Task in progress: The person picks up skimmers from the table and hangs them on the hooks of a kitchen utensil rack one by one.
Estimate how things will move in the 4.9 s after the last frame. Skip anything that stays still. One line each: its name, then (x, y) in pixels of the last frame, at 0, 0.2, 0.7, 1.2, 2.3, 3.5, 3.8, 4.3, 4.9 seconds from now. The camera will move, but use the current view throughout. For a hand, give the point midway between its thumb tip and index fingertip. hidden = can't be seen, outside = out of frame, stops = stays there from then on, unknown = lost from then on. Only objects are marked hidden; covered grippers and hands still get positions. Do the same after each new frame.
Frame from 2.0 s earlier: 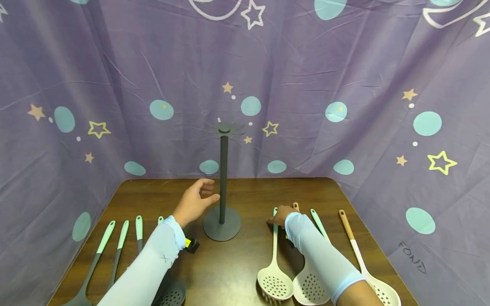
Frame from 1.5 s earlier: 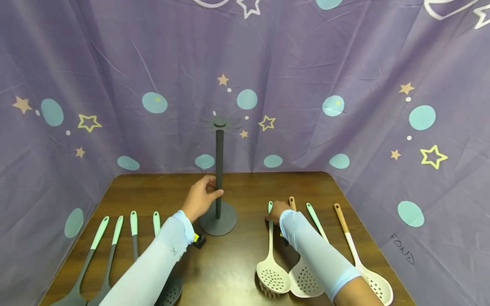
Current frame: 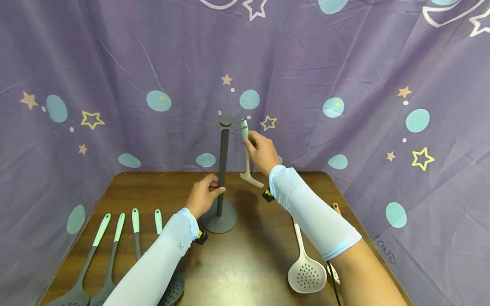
white skimmer with mint handle: (248, 163) (242, 159) (238, 153) (241, 154) (232, 159) (220, 157) stops
white skimmer with wooden handle: (301, 246) (301, 246) (301, 246) (301, 246) (301, 246) (301, 246) (298, 244) (297, 244) (291, 231)
right hand: (247, 138) (244, 133) (240, 129) (238, 129) (235, 135) (284, 192) (299, 202) (298, 221) (287, 199)

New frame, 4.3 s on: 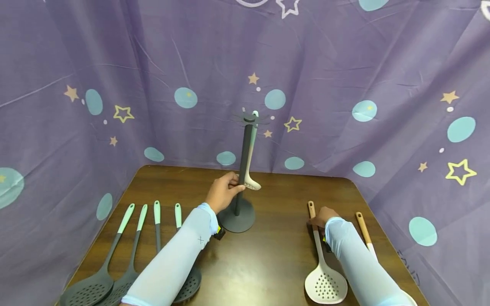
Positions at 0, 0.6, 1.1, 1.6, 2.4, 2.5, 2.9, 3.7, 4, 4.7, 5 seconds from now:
white skimmer with wooden handle: (319, 252) (313, 238) (286, 181) (276, 167) (264, 165) (263, 166) (259, 164) stops
white skimmer with mint handle: (354, 284) (354, 284) (354, 284) (354, 284) (354, 284) (354, 282) (353, 274) (352, 261) (352, 261) (328, 227) (309, 199)
right hand: (319, 227) (308, 204) (290, 156) (277, 142) (268, 147) (267, 148) (295, 174) (348, 243) (347, 242) (327, 210) (311, 186)

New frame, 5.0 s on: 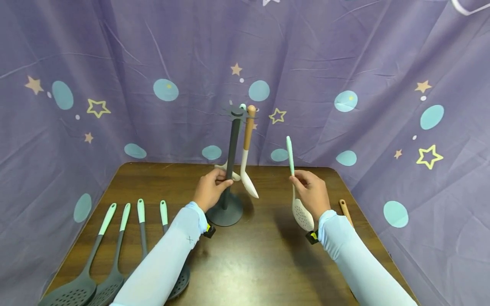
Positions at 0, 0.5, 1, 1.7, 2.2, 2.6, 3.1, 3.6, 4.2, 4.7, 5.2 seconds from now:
white skimmer with mint handle: (294, 190) (271, 169) (266, 166) (260, 167) (254, 166) (251, 166) (248, 175) stops
white skimmer with wooden handle: (348, 218) (348, 218) (348, 218) (348, 218) (348, 218) (348, 218) (348, 218) (358, 247) (361, 245) (348, 239) (320, 212)
right hand: (296, 177) (271, 157) (266, 156) (260, 157) (253, 157) (254, 159) (300, 177) (356, 212) (360, 239) (345, 223) (323, 194)

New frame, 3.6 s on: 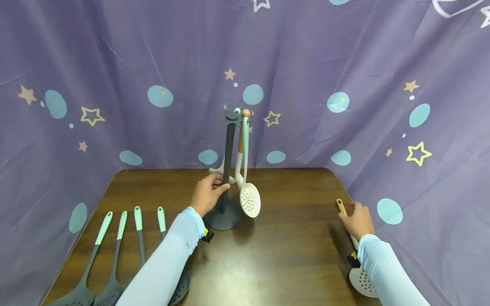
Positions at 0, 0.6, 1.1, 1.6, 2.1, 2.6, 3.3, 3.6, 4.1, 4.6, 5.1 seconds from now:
white skimmer with wooden handle: (355, 244) (356, 240) (344, 235) (316, 211) (294, 189) (274, 187) (253, 191) (249, 190) (240, 183) (237, 182) (227, 179)
right hand: (352, 210) (357, 237) (342, 222) (320, 193) (301, 170) (282, 173) (255, 173) (251, 172) (244, 168) (242, 171) (236, 170)

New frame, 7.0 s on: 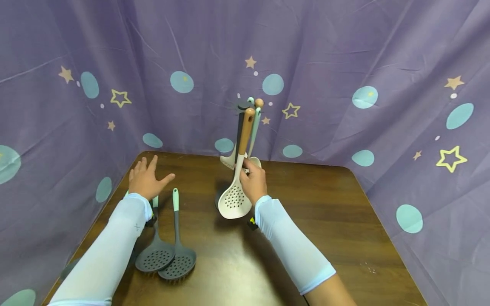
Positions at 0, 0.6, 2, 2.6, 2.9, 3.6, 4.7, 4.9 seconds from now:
gray skimmer with mint handle: hidden hidden (136, 172) (183, 164) (196, 156) (217, 148) (224, 148) (229, 149)
left hand: (167, 166) (135, 181) (149, 136) (201, 125) (210, 123) (230, 122) (234, 126) (236, 128)

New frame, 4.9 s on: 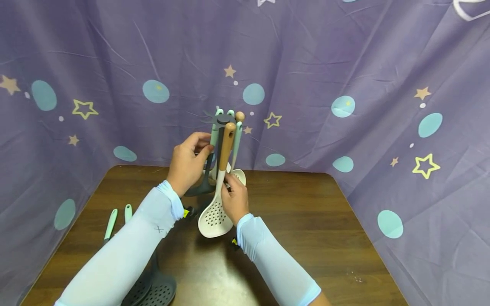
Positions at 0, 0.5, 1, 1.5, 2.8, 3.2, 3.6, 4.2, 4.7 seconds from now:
gray skimmer with mint handle: (108, 235) (108, 235) (108, 235) (108, 235) (108, 235) (96, 280) (97, 279) (98, 245) (132, 226)
left hand: (216, 140) (194, 150) (151, 166) (136, 181) (119, 196) (114, 224) (113, 233) (116, 195) (150, 159)

